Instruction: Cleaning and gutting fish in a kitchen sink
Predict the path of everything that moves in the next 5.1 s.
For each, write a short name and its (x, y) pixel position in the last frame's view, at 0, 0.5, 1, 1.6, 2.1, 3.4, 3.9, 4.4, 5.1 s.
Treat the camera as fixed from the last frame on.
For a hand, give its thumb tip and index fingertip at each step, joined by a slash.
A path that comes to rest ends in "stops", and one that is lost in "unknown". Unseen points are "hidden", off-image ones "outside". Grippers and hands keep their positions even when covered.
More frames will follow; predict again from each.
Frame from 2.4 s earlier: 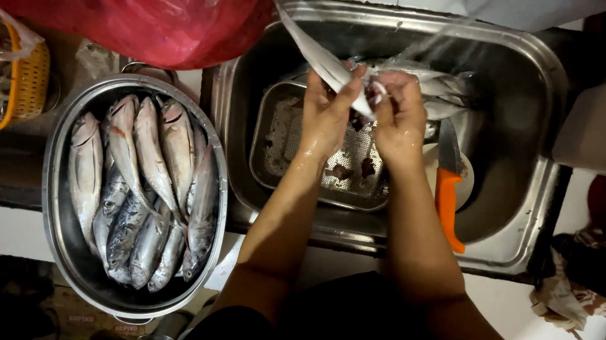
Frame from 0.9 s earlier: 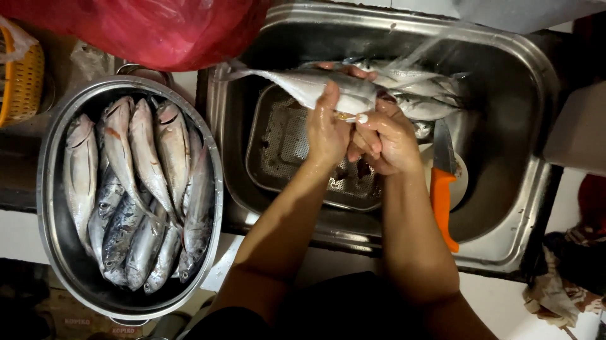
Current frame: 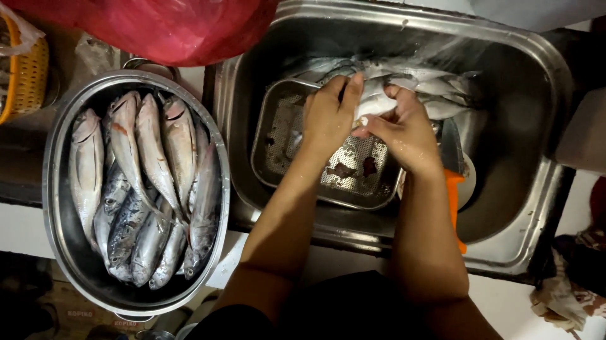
silver fish with green back: (365, 102) (365, 107) (367, 109) (392, 85) (393, 80) (387, 82) (394, 79) (390, 87) (371, 95)
left hand: (358, 76)/(357, 94) (358, 80)/(354, 102) (359, 81)/(357, 105) (380, 110)/(387, 90) (378, 99)/(379, 91) (352, 91)/(353, 86) (337, 79)/(336, 75) (360, 88)/(360, 69) (368, 82)/(368, 84)
right hand: (362, 122)/(375, 97) (358, 133)/(367, 132) (362, 137)/(371, 137) (400, 99)/(398, 95) (397, 100)/(392, 99) (388, 96)/(397, 80) (398, 92)/(405, 78) (392, 93)/(390, 86) (373, 117)/(376, 102)

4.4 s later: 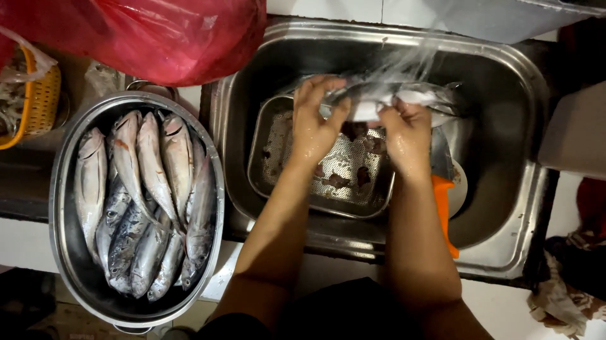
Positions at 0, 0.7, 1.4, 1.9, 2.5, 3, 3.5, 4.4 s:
silver fish with green back: (379, 100) (361, 109) (367, 87) (362, 90) (365, 87) (377, 91) (312, 118) (129, 171)
left hand: (347, 102)/(346, 84) (354, 96)/(355, 98) (361, 102)/(344, 77) (352, 89)/(356, 81) (362, 94)/(360, 81) (371, 106)/(360, 82) (301, 132)/(304, 110) (294, 85)/(293, 82)
right hand: (378, 106)/(377, 100) (361, 128)/(363, 114) (373, 103)/(382, 79) (370, 102)/(366, 101) (383, 102)/(371, 98) (387, 103)/(400, 78) (402, 97)/(418, 75) (401, 100)/(405, 80)

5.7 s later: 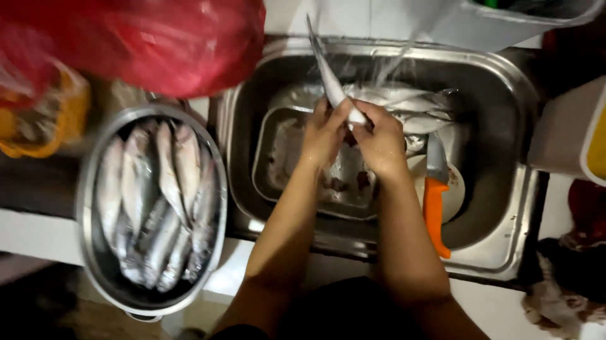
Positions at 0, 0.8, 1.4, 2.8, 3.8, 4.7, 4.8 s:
silver fish with gray back: (335, 90) (332, 95) (329, 104) (378, 96) (371, 96) (382, 95) (384, 95)
left hand: (355, 96)/(339, 93) (345, 113)/(340, 83) (322, 90)/(356, 95) (364, 115)/(362, 105) (357, 113)/(354, 109) (365, 110)/(371, 107) (365, 110)/(371, 108)
right hand: (356, 123)/(358, 103) (378, 120)/(374, 108) (355, 123)/(357, 105) (386, 116)/(379, 115) (378, 121)/(378, 105) (397, 115)/(398, 99) (400, 114)/(400, 100)

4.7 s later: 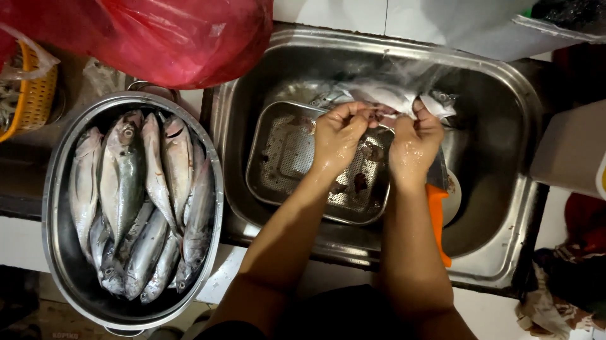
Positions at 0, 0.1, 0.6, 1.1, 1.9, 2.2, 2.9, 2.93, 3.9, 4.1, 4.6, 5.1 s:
silver fish with gray back: (388, 96) (390, 97) (388, 96) (382, 96) (380, 97) (387, 96) (400, 93) (402, 93) (386, 91) (392, 97) (383, 96) (383, 88)
left hand: (371, 111)/(377, 109) (371, 112)/(377, 110) (377, 112)/(369, 106) (369, 110)/(363, 100) (364, 115)/(364, 111) (368, 114)/(374, 109) (360, 106)/(362, 98) (357, 104)/(359, 97) (366, 106)/(362, 94) (367, 106)/(361, 98) (371, 106)/(356, 105) (376, 111)/(367, 100)
right hand: (401, 118)/(402, 101) (403, 117)/(405, 103) (386, 109)/(387, 96) (377, 121)/(371, 105) (377, 128)/(377, 108) (386, 123)/(399, 98) (411, 113)/(417, 93) (412, 113)/(419, 93) (384, 107)/(383, 102) (392, 108)/(392, 113) (408, 97)/(402, 108) (390, 96)/(382, 113)

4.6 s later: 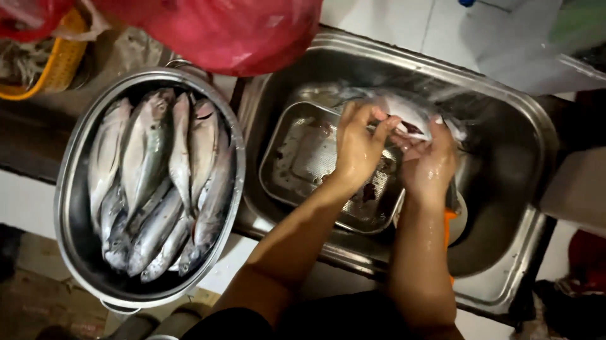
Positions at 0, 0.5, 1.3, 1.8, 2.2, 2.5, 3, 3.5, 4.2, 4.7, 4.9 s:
silver fish with gray back: (409, 113) (410, 106) (414, 108) (414, 108) (405, 124) (411, 126) (212, 125) (196, 185) stops
small silver fish: hidden hidden hidden hidden hidden hidden hidden hidden hidden (365, 88) (382, 101)
left hand: (398, 121)/(383, 118) (402, 126)/(395, 115) (392, 123)/(393, 117) (389, 130)/(390, 129) (396, 127)/(388, 94) (404, 132)/(397, 110) (215, 157)/(202, 132) (359, 134)/(352, 131) (373, 113)/(341, 112) (373, 108)/(361, 95) (379, 107)/(372, 84)
right hand: (436, 117)/(428, 128) (417, 114)/(406, 129) (426, 116)/(420, 120) (424, 128)/(428, 119) (418, 126)/(421, 139) (428, 123)/(427, 124) (424, 110)/(425, 100) (437, 119)/(444, 106) (441, 123)/(446, 110) (433, 127)/(441, 111) (404, 135)/(424, 103)

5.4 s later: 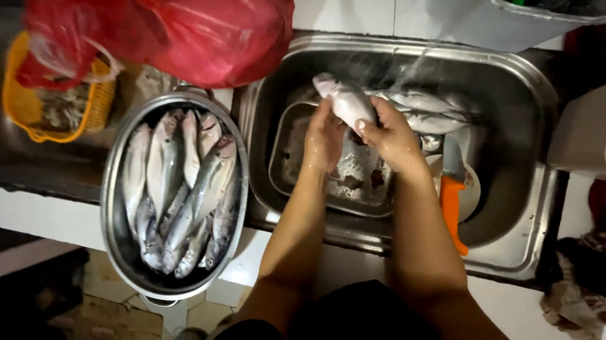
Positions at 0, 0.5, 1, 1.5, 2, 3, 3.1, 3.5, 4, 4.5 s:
small silver fish: (348, 104) (347, 106) (347, 109) (338, 114) (359, 142) (334, 102) (334, 100) (329, 108) (323, 105) (327, 104)
left hand: (329, 96)/(344, 89) (330, 96)/(344, 86) (329, 97)/(333, 93) (310, 97)/(316, 97) (356, 119)/(363, 116) (352, 103)/(350, 96) (353, 104)/(347, 95) (348, 103)/(331, 91) (335, 96)/(327, 88) (345, 101)/(338, 85)
right hand: (357, 119)/(358, 101) (360, 128)/(365, 106) (365, 117)/(360, 111) (374, 115)/(371, 102) (372, 144)/(355, 121) (361, 131)/(361, 117) (367, 124)/(365, 112) (372, 122)/(366, 112) (355, 122)/(357, 106) (356, 123)/(361, 123)

